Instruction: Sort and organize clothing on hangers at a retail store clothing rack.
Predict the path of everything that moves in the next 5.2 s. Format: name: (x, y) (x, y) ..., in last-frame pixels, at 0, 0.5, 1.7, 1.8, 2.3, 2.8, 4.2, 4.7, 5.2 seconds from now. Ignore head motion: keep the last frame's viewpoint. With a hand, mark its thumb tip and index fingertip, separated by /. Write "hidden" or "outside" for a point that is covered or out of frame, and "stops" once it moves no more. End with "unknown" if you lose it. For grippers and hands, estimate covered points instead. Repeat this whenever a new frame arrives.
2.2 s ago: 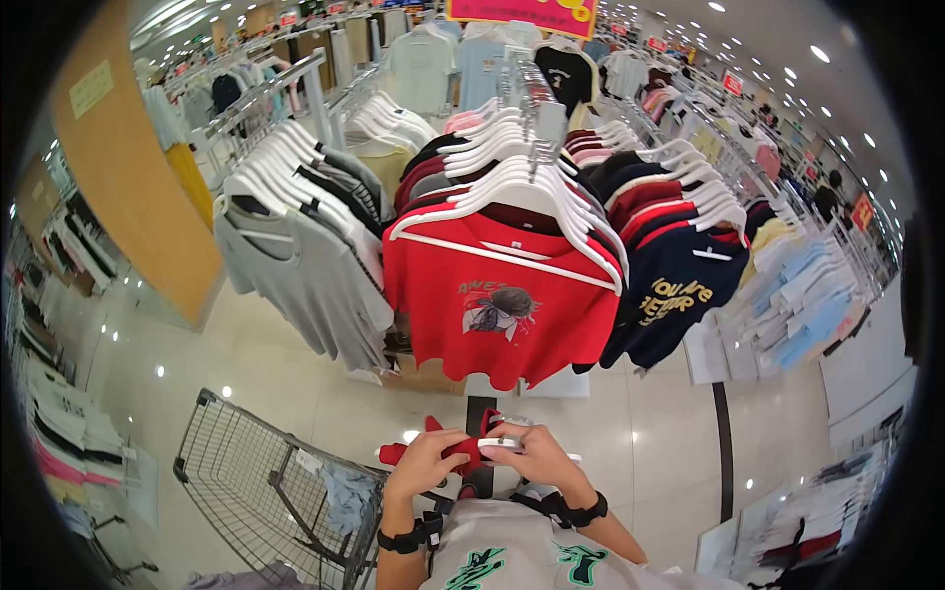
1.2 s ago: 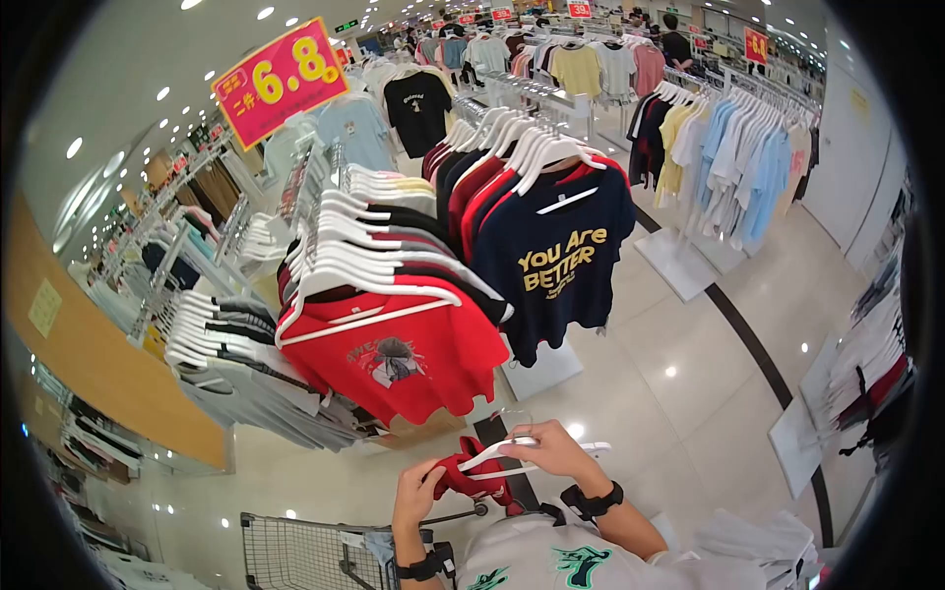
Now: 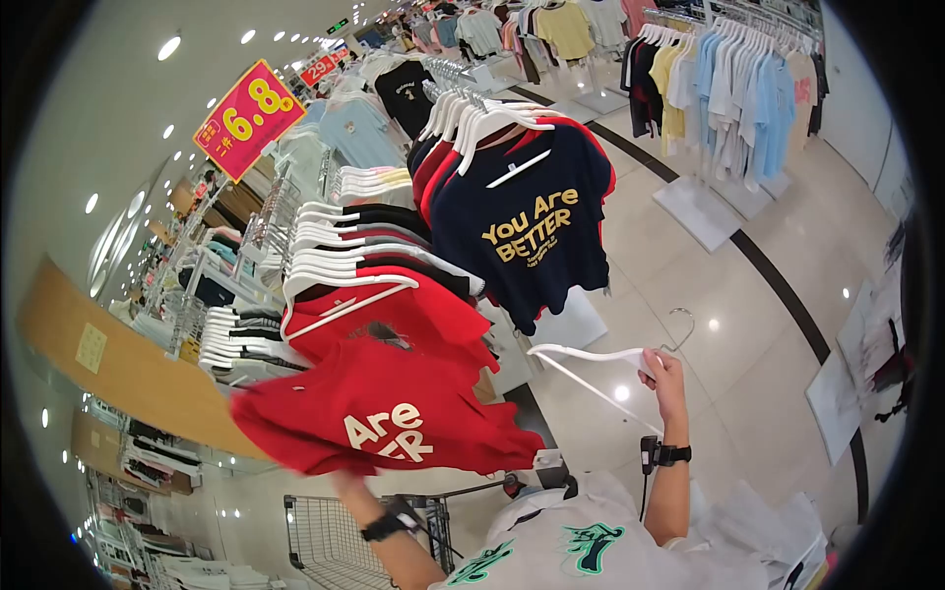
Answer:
red T-shirt with cream lettering: (384, 417) (504, 439) (387, 536) stops
white plastic hanger: (620, 372) (614, 382) (608, 391) (615, 395) (642, 426) (522, 269) (463, 172) (473, 177) (476, 176)
left hand: (334, 434)/(338, 418) (431, 428)/(424, 413) (344, 500)/(351, 491) (367, 477)/(366, 479) (399, 467)/(398, 472) (398, 469)/(398, 473) (404, 472)/(408, 478) stops
right hand: (647, 345)/(638, 359) (661, 355)/(655, 364) (630, 364)/(623, 378) (635, 366)/(629, 383) (647, 392)/(660, 396) (557, 193)/(579, 207) (484, 110)/(502, 117) (494, 109)/(507, 113) (504, 104)/(503, 106)

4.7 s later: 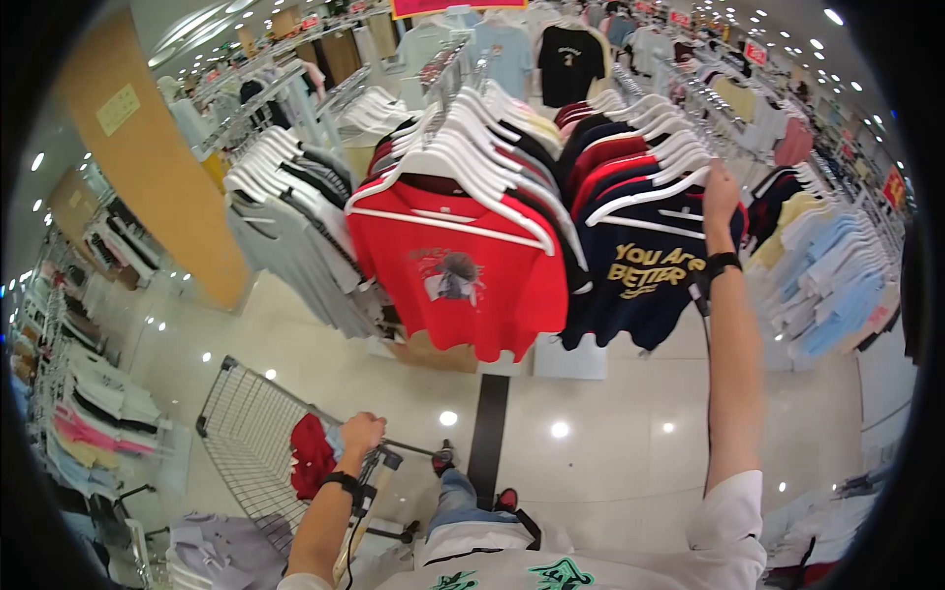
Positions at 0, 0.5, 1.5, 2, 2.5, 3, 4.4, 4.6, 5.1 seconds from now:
white plastic hanger: (672, 199) (676, 199) (707, 208) (685, 203) (688, 207) stops
gray T-shirt: (295, 263) (295, 263) (295, 263) (295, 263) (314, 255) (315, 259) (432, 394) (433, 391) (431, 414)
white plastic hanger: (248, 199) (248, 199) (248, 199) (248, 199) (247, 192) (233, 221) (393, 364) (396, 369) (389, 377)
left hand: (381, 418)/(378, 425) (384, 417)/(378, 421) (372, 394)/(371, 404) (268, 278)/(271, 271) (273, 192)/(272, 193) (266, 206)/(264, 210) (330, 361)/(326, 342) (339, 374)/(337, 357) (354, 389)/(352, 385)
right hand: (711, 154)/(711, 163) (716, 156)/(709, 154) (737, 161)/(730, 157) (720, 156)/(707, 165) (719, 157)/(708, 168) (721, 157)/(710, 165) (435, 387)/(439, 390) (435, 390)/(437, 393) (411, 383)/(420, 387)

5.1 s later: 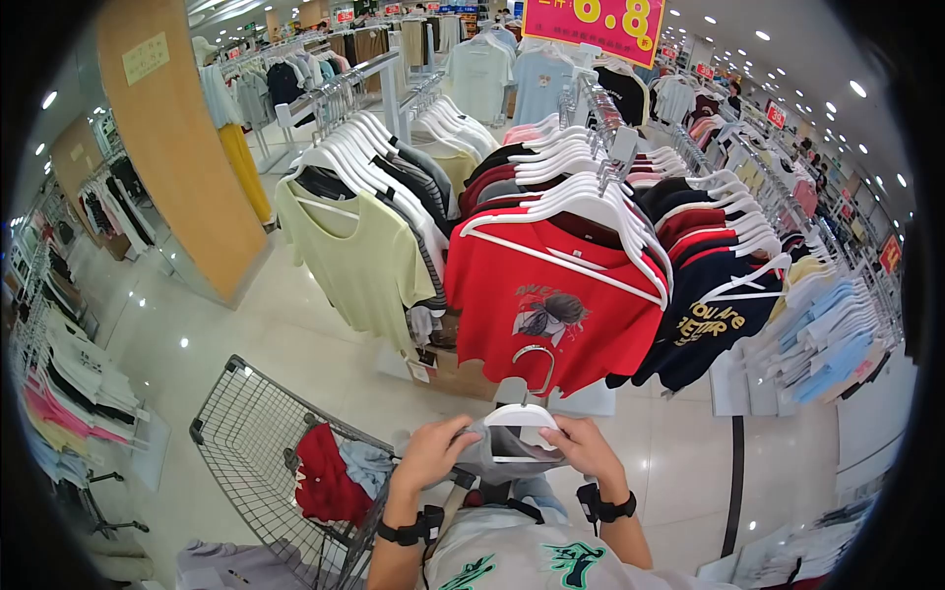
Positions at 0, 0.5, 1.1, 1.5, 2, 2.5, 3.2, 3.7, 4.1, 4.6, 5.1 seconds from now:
gray T-shirt: (502, 450) (509, 449) (546, 472) (595, 515) (620, 545) (638, 541) (680, 529) (663, 521) (672, 529) (672, 526) (614, 507)
white plastic hanger: (520, 422) (508, 413) (573, 453) (613, 495) (643, 524) (663, 525) (705, 505) (705, 501) (710, 495) (725, 491) (742, 484)
left hand: (474, 434)/(465, 428) (460, 425)/(453, 421) (525, 459)/(517, 456) (594, 514)/(581, 507) (629, 533)/(621, 525) (635, 535)/(627, 527) (660, 513)/(658, 506) (618, 498)/(616, 494) (630, 526)/(630, 518) (595, 506)/(600, 498) (592, 489)/(591, 482)
right hand: (542, 427)/(541, 430) (579, 432)/(586, 415) (624, 467)/(626, 465) (635, 501)/(631, 494) (647, 526)/(644, 517) (664, 531)/(663, 515) (709, 502)/(705, 503) (721, 494)/(715, 496) (730, 491)/(717, 495) (745, 494)/(727, 498) (752, 495)/(740, 497)

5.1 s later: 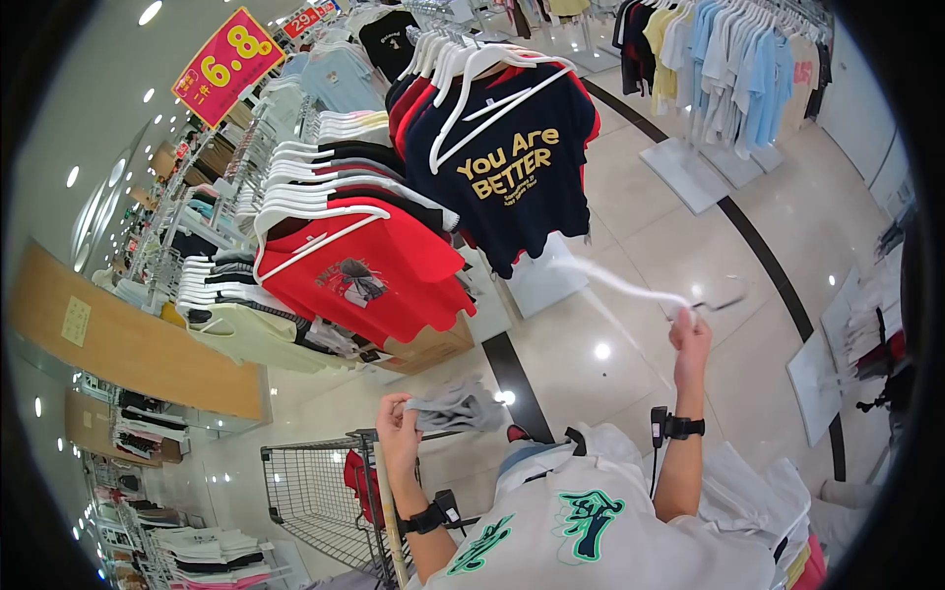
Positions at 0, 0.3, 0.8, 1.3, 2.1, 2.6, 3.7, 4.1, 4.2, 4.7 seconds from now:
gray T-shirt: (455, 409) (462, 414) (523, 426) (511, 417) (432, 427) (318, 474) (371, 509) stops
white plastic hanger: (650, 302) (561, 366) (513, 395) (489, 392) (365, 361) (282, 354) (190, 316) (201, 316) stops
wire shopping cart: (331, 499) (331, 499) (331, 499) (331, 499) (331, 499) (331, 499) (316, 496) (314, 495) (313, 492) (316, 482)
left hand: (416, 402)/(411, 396) (448, 394)/(439, 381) (495, 404)/(493, 397) (468, 398)/(467, 399) (359, 414)/(358, 404) (186, 533)/(186, 526) (367, 445)/(363, 439) stops
right hand: (691, 303)/(677, 314) (568, 359)/(575, 364) (519, 401)/(515, 390) (554, 385)/(556, 377) (404, 358)/(407, 356) (315, 344)/(317, 346) (200, 304)/(208, 306) (222, 316)/(223, 311) (244, 311)/(242, 307) (587, 449)/(590, 444)

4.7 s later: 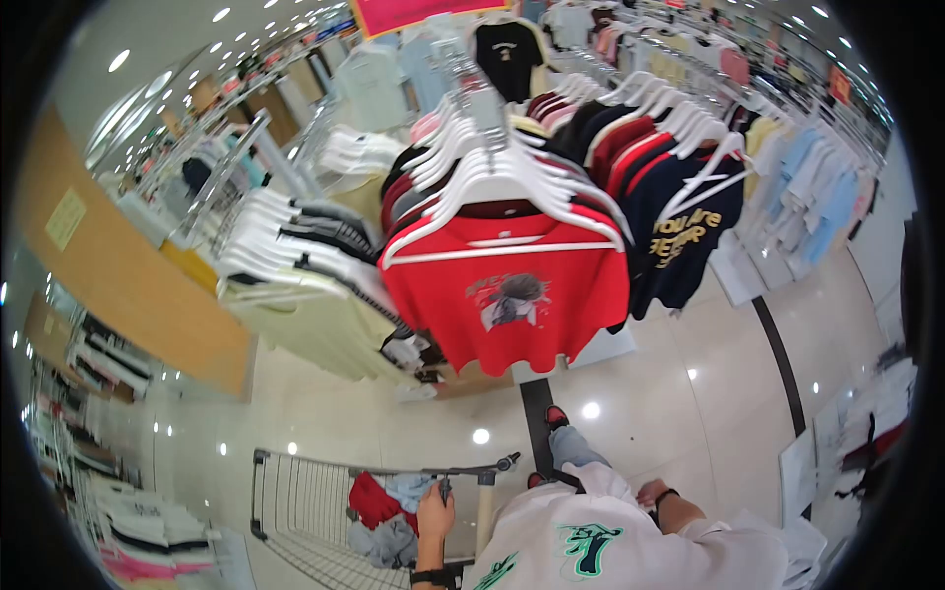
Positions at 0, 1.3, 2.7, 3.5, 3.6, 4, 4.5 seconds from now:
wire shopping cart: (347, 516) (388, 542) stops
light blue shirt: (409, 490) (409, 490) (409, 490) (433, 518) (428, 520) (409, 494) (638, 357)
left hand: (449, 490)/(439, 480) (491, 500)/(478, 489) (458, 514)/(461, 511) (453, 508)/(449, 505) (456, 515)/(453, 511) (427, 470)/(415, 462) (739, 333)/(734, 324)
right hand: (638, 506)/(640, 502) (657, 468)/(655, 472) (676, 479)/(673, 485) (670, 451)/(666, 457) (676, 438)/(670, 443) (689, 395)/(683, 399) (675, 394)/(661, 372)

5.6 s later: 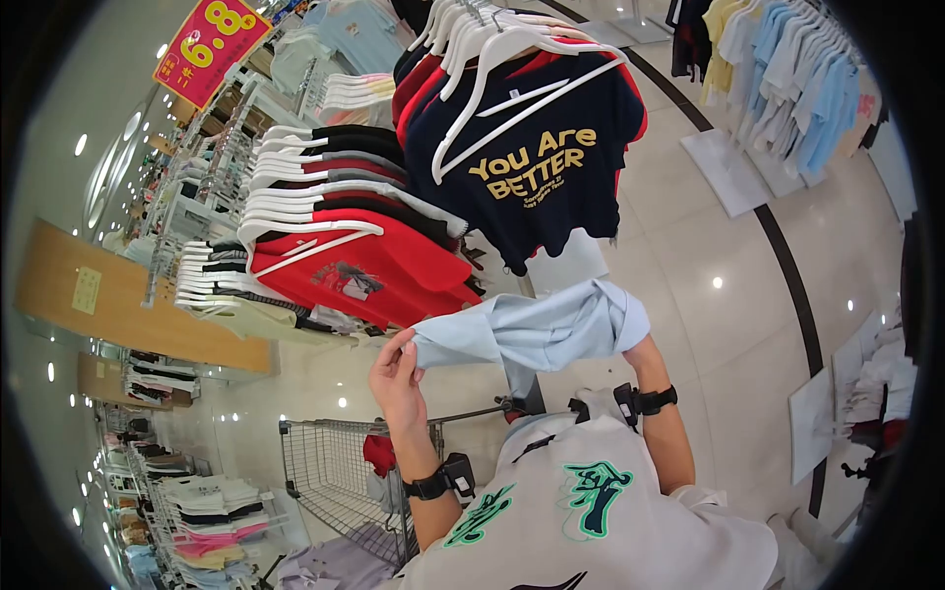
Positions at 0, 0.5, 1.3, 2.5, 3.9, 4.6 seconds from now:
light blue shirt: (534, 330) (563, 341) (494, 357) (530, 339) (507, 351) (484, 378)
left hand: (409, 339)/(409, 327) (480, 368)/(470, 343) (444, 341)/(452, 321) (523, 376)/(512, 328) (416, 379)/(421, 361) (406, 360)/(410, 357)
right hand: (604, 296)/(595, 280) (592, 303)/(580, 291) (548, 386)/(545, 369) (529, 318)/(511, 316) (583, 301)/(587, 289) (560, 369)/(560, 355)

